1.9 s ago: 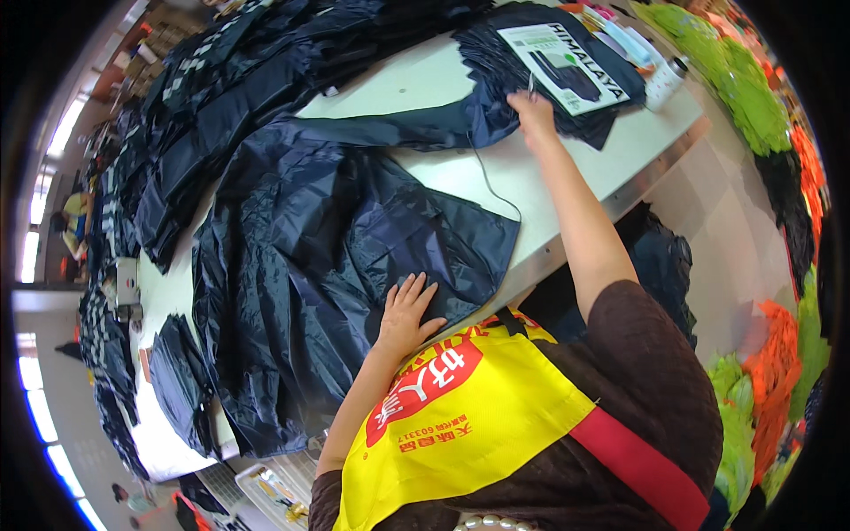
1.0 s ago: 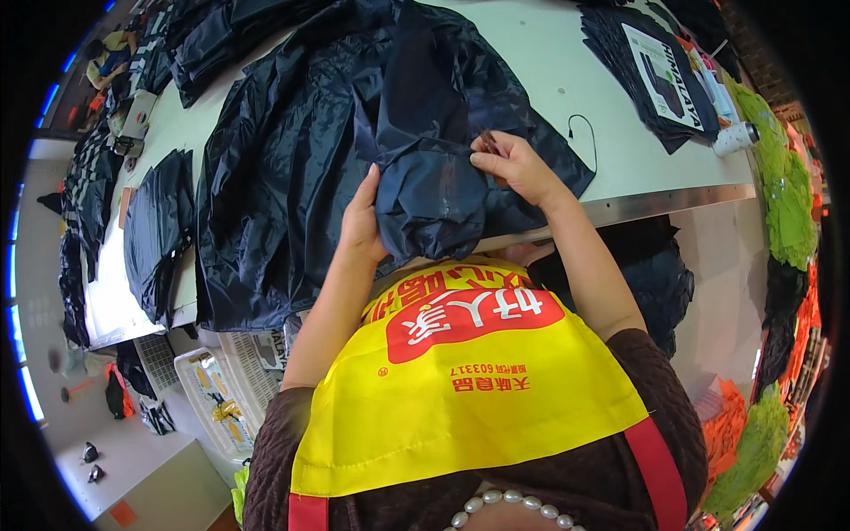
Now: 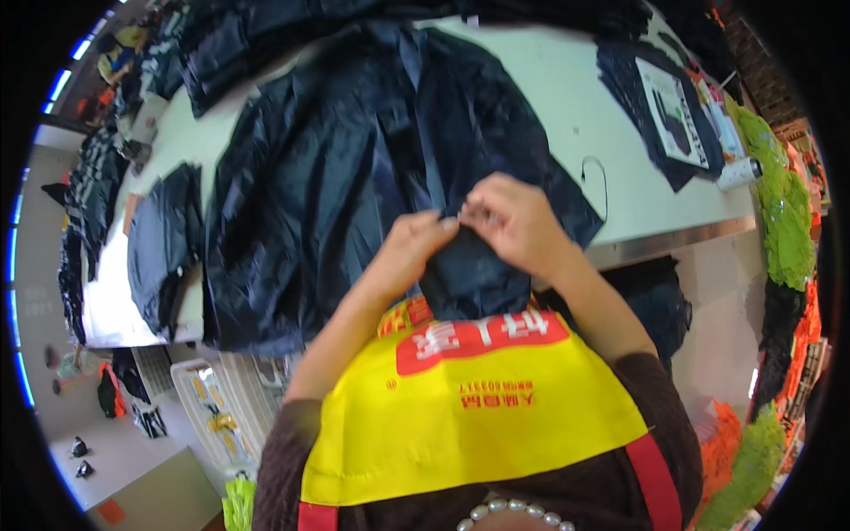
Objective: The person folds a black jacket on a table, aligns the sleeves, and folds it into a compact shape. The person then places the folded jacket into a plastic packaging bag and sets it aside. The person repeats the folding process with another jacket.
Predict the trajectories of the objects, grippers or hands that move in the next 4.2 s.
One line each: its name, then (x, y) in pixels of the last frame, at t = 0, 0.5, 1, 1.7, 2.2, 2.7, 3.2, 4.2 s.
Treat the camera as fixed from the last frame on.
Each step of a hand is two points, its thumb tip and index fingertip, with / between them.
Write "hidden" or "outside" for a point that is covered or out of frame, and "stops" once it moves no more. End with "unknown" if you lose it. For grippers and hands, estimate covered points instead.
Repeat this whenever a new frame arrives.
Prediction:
black jacket: (372, 179) (390, 134) (392, 147) (390, 159) (366, 205) (326, 231) (297, 415) (318, 178)
pink thread snips: (473, 212) (482, 149) (488, 100) (600, 154) (638, 179) stops
left hand: (450, 222)/(453, 241) (440, 260)/(429, 231) (444, 198)/(427, 199) (341, 278)/(335, 277) (259, 310)/(249, 300) (381, 221)/(381, 193) (216, 530)/(217, 521) (155, 182)/(143, 179)
right hand: (469, 218)/(475, 210) (487, 223)/(502, 211) (466, 128)/(478, 129) (583, 175)/(595, 160) (499, 205)/(504, 166) (442, 384)/(436, 378) (347, 375)/(340, 347) outside

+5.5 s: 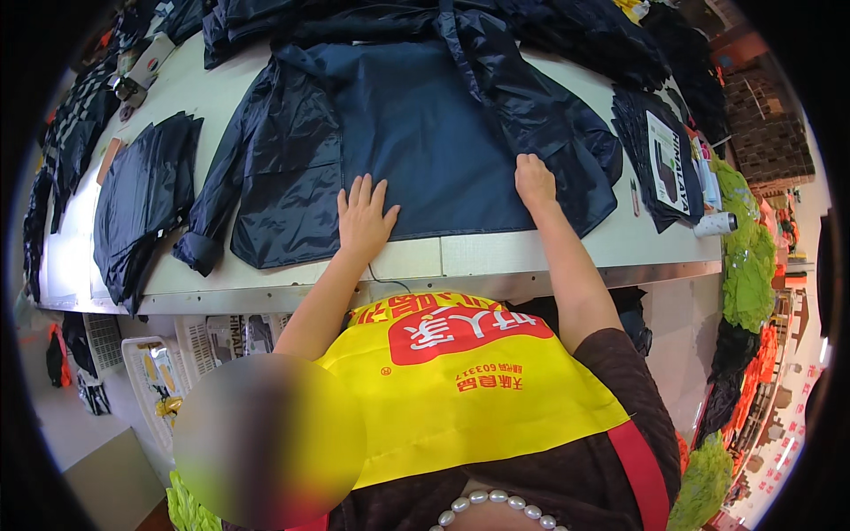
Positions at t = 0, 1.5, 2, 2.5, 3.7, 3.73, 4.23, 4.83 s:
black jacket: (405, 139) (383, 154) (390, 151) (372, 155) (379, 164) (379, 165) (394, 162) (405, 162)
left hand: (393, 208)/(381, 182) (418, 130)/(432, 144) (438, 133)/(458, 143) (434, 154)/(445, 175) (373, 273)/(394, 290) (365, 274)/(396, 298) (398, 197)/(407, 210) (414, 200)/(420, 210)
right hand: (514, 163)/(521, 161) (476, 256)/(477, 250) (477, 225)/(455, 210) (473, 219)/(461, 224) (400, 187)/(386, 195) (401, 188)/(386, 195) (417, 204)/(405, 206) (435, 222)/(436, 217)

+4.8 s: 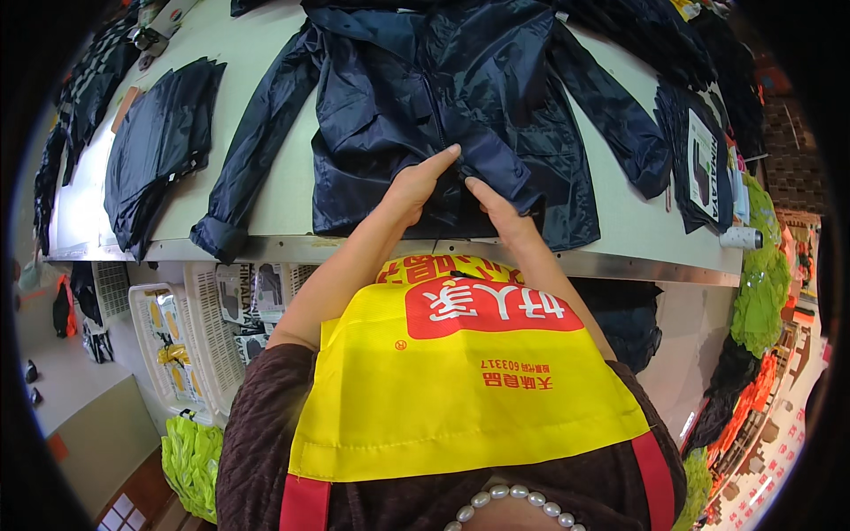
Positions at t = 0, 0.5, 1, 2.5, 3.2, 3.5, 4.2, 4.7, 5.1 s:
black jacket: (445, 113) (447, 119) (444, 122) (443, 115) (418, 154) (417, 142) (436, 140) (411, 139) (408, 129)
left hand: (450, 153)/(456, 164) (447, 161)/(454, 166) (453, 162)/(459, 163) (397, 209)/(384, 214) (272, 157)/(264, 145) (286, 147)/(279, 150) (264, 158)/(259, 158) (276, 148)/(270, 145) (271, 144)/(272, 138)
right hand: (471, 178)/(472, 173) (479, 173)/(474, 172) (478, 173)/(470, 174) (592, 120)/(601, 96) (590, 224)/(590, 224) (497, 91)/(518, 81) (628, 112)/(624, 103) (380, 130)/(388, 134) (344, 142)/(355, 138)

